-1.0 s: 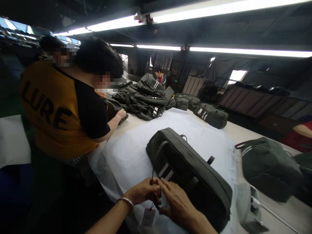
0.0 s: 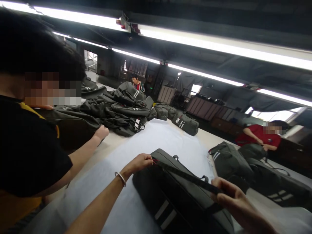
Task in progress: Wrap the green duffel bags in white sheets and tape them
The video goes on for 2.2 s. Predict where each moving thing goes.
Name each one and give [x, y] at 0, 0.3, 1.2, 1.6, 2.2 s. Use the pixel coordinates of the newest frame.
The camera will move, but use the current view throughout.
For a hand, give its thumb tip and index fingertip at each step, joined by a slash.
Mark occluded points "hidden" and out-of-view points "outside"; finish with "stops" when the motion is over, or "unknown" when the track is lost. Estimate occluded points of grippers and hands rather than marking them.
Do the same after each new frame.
green duffel bag with white stripes: [180, 195] [177, 187] [176, 182] [176, 188] [177, 197]
left hand: [153, 164]/[152, 166] [160, 169]/[165, 155] [191, 153]/[188, 150] [174, 200]/[178, 190] [160, 218]/[165, 203]
right hand: [218, 196]/[218, 198] [217, 181]/[215, 184] [206, 165]/[207, 163] [208, 160]/[208, 163] [208, 190]/[210, 191]

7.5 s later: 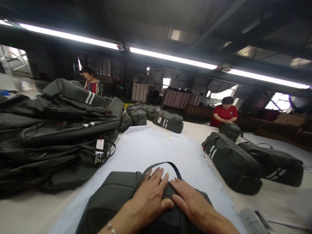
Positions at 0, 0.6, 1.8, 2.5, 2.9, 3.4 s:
green duffel bag with white stripes: [146, 205] hidden [129, 187] outside stops
white wrapping sheet: [154, 156] [154, 156] [169, 155] [164, 153] [158, 187] [164, 190]
right hand: [176, 196]/[171, 180] [185, 145]/[185, 149] [182, 146]/[179, 145] [195, 162]/[195, 162] outside/[216, 215] outside

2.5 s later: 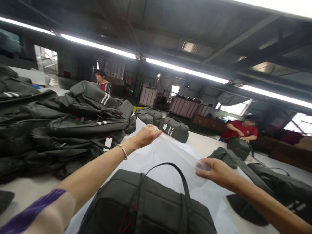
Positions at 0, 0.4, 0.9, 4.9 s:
white wrapping sheet: [168, 159] [161, 190] [165, 196] hidden
left hand: [157, 135]/[157, 137] [125, 213]/[128, 215] [120, 166]/[133, 162] [14, 213]/[21, 189]
right hand: [198, 172]/[199, 172] outside/[214, 223] outside unknown

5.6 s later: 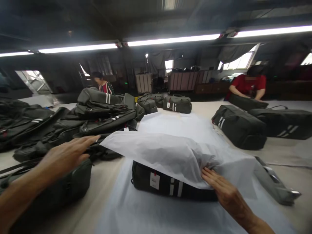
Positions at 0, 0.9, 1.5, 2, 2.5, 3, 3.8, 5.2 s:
white wrapping sheet: [178, 156] [165, 163] [162, 162] [166, 157] [166, 158] [163, 159] [161, 161] [179, 166]
right hand: [214, 183]/[201, 175] [171, 169]/[167, 152] [207, 164]/[205, 149] [203, 184]/[202, 169] [210, 168]/[212, 161] outside outside [219, 152]/[221, 154]

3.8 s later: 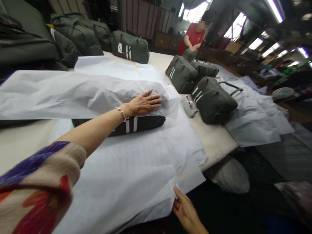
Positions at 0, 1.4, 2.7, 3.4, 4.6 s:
white wrapping sheet: [112, 107] [131, 105] [118, 107] [115, 98] [137, 97]
left hand: [152, 109]/[161, 106] [151, 111]/[156, 110] outside [149, 89]/[145, 82] [155, 93]/[155, 87]
right hand: [175, 185]/[174, 188] [168, 82]/[169, 86] [160, 84]/[157, 85] [156, 91]/[152, 92] [161, 80]/[162, 80]

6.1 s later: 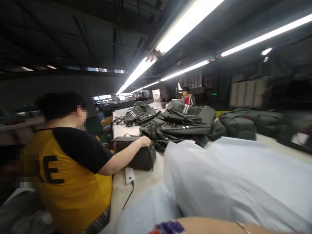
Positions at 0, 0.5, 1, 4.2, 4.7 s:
white wrapping sheet: hidden outside [266, 230] hidden [175, 209]

